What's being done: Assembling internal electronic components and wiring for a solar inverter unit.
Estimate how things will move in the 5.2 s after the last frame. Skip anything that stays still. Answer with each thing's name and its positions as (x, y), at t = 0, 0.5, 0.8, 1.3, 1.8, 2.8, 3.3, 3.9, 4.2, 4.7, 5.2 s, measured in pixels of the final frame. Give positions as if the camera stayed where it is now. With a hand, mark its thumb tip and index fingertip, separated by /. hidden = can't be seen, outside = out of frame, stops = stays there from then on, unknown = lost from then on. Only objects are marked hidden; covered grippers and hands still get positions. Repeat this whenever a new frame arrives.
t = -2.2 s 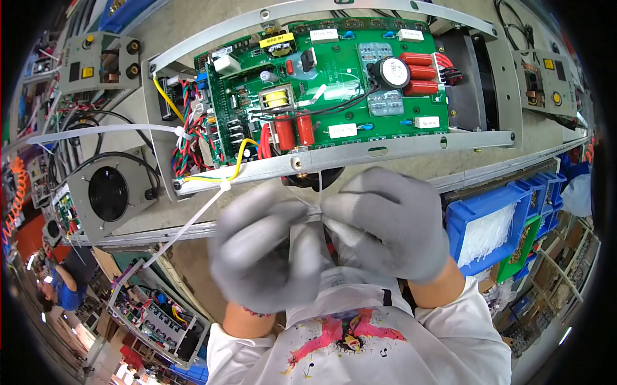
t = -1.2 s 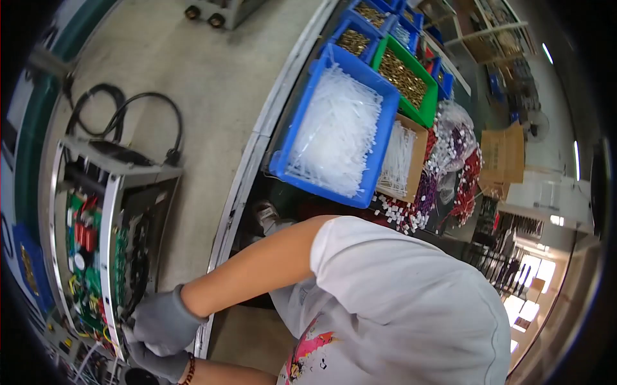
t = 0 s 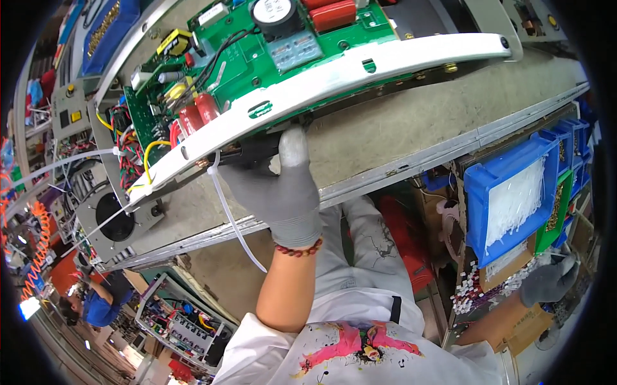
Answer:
small white zip tie: hidden (403, 169) (341, 171) (326, 176) hidden hidden hidden (294, 150) (291, 153) (286, 156) hidden
left hand: (290, 142)/(249, 126) (269, 136)/(235, 138) (284, 135)/(230, 126) (274, 157)/(250, 141) (286, 161)/(254, 146) (276, 139)/(256, 134) (281, 160)/(276, 148) (289, 161)/(283, 150) (288, 157)/(269, 154) (295, 161)/(268, 158) (290, 162)/(266, 161)
right hand: (567, 256)/(569, 250) (370, 163)/(383, 149) (318, 161)/(320, 144) (304, 172)/(306, 149) (290, 194)/(281, 169) (291, 160)/(292, 153) (293, 148)/(292, 137) (301, 150)/(300, 144) (300, 153)/(298, 142) (296, 156)/(298, 140) (299, 157)/(292, 143)

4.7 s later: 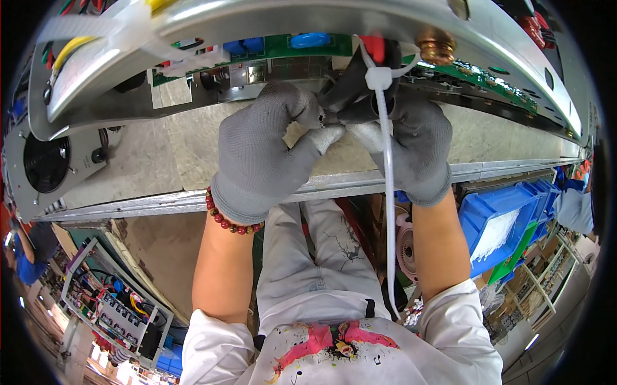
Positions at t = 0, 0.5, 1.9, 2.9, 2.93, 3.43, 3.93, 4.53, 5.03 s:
small white zip tie: (333, 123) hidden hidden hidden hidden (348, 104) (319, 93) (315, 92) (313, 91)
left hand: (337, 133)/(302, 117) (333, 133)/(303, 120) (325, 107)/(338, 119) (268, 67)/(264, 42) (270, 66)/(267, 45) (286, 114)/(284, 95) (285, 89)/(284, 77) (344, 209)/(342, 197) (394, 84)/(389, 71)
right hand: (354, 128)/(358, 109) (356, 130)/(355, 109) (336, 144)/(346, 132) (348, 121)/(343, 104) (343, 127)/(340, 112) (303, 141)/(313, 126) (264, 153)/(272, 147) (499, 239)/(511, 236) (520, 269)/(525, 261)

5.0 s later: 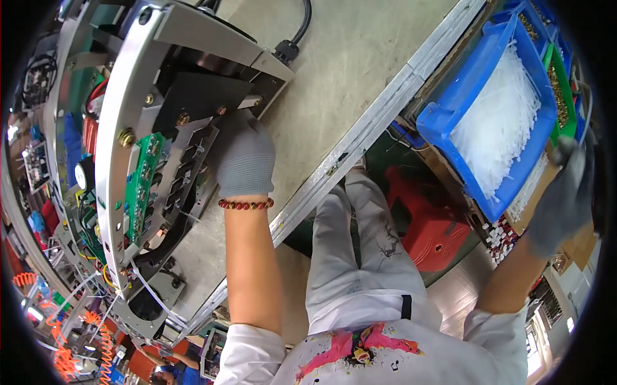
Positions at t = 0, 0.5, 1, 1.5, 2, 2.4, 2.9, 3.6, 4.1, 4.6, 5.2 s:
small white zip tie: hidden (276, 107) (283, 96) hidden hidden hidden (250, 118) (243, 134) (246, 130) (248, 126) (264, 111)
left hand: (251, 121)/(240, 116) (238, 114)/(235, 116) (255, 118)/(256, 111) (249, 123)/(253, 108) (249, 123)/(254, 105) (244, 118)/(244, 118) (246, 142)/(248, 135) (238, 145)/(234, 130) (241, 140)/(238, 131) (243, 133)/(244, 121) (246, 117)/(247, 110)
right hand: (565, 148)/(566, 129) (308, 123)/(309, 113) (299, 122)/(304, 116) (259, 101)/(259, 103) (259, 105)/(269, 109) (272, 112)/(276, 111) (265, 115)/(267, 105) (269, 123)/(263, 119) (267, 127)/(260, 118) (266, 125)/(262, 116) (279, 113)/(281, 104)

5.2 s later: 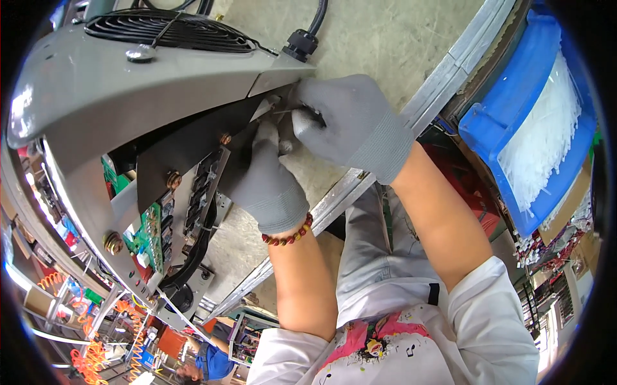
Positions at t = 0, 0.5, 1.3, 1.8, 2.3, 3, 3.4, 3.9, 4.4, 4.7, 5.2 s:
small white zip tie: (281, 113) (264, 129) (261, 130) (266, 117) (280, 128) hidden hidden hidden hidden hidden hidden
left hand: (262, 122)/(262, 112) (259, 145)/(255, 130) (264, 144)/(263, 130) (257, 152)/(264, 139) (281, 159)/(291, 155) (276, 133)/(268, 123) (308, 157)/(298, 140) (205, 246)/(196, 241) (197, 239)/(180, 228) (185, 224)/(162, 214) (189, 235)/(172, 229)
right hand: (299, 116)/(302, 104) (287, 128)/(288, 119) (281, 138)/(277, 127) (287, 143)/(273, 135) (292, 130)/(284, 116) (286, 136)/(301, 130) (316, 113)/(325, 99) (358, 117)/(355, 105) (359, 131)/(355, 105) (333, 127)/(329, 98) (326, 159)/(319, 129)

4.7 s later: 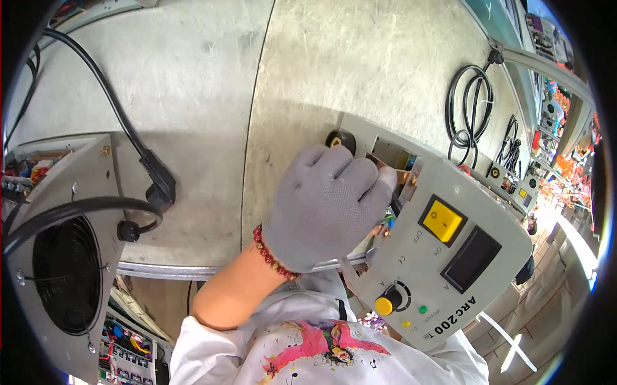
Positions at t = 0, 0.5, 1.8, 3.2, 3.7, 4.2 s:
open inverter chassis with green circuit board: (439, 236) (439, 236) (452, 215) (480, 179) (489, 185) (489, 185)
coiled black power cord: (469, 108) (469, 108) (469, 108) (469, 108) (338, 178) (185, 258)
left hand: (360, 205)/(384, 177) (358, 224)/(378, 209) (320, 269)/(315, 228) (487, 89)/(479, 14) (342, 303)/(356, 282) outside/(320, 381)
right hand: (419, 234)/(424, 222) (398, 236)/(405, 222) (515, 197)/(508, 179) (514, 200)/(506, 189) (356, 250)/(357, 235) outside/(341, 378)

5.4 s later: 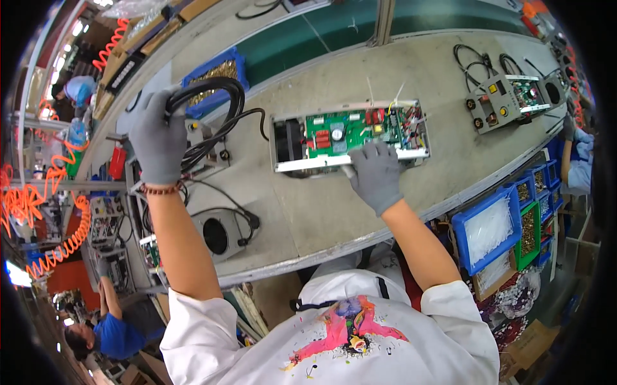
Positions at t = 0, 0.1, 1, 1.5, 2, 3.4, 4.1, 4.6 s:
coiled black power cord: (207, 114) (213, 89) hidden hidden hidden hidden (341, 143) hidden
red twisted wire with white connectors: hidden hidden hidden hidden (507, 261) (505, 301) (404, 228) (382, 249)
red-blue twisted wire with white connectors: hidden hidden hidden hidden (481, 321) (511, 287) (424, 260) (448, 221)
left hand: (182, 103)/(175, 92) (188, 82)/(181, 75) (393, 210)/(396, 196) (461, 291)/(459, 280) (509, 262)/(505, 262) (504, 299)/(504, 287) (419, 260)/(419, 251) (383, 261)/(382, 252)
right hand: (348, 168)/(352, 155) (353, 176)/(358, 167) (499, 303)/(499, 306) (490, 299)/(486, 301) (481, 317)/(484, 317) (532, 273)/(529, 262) (420, 276)/(419, 268) (421, 234)/(420, 227)

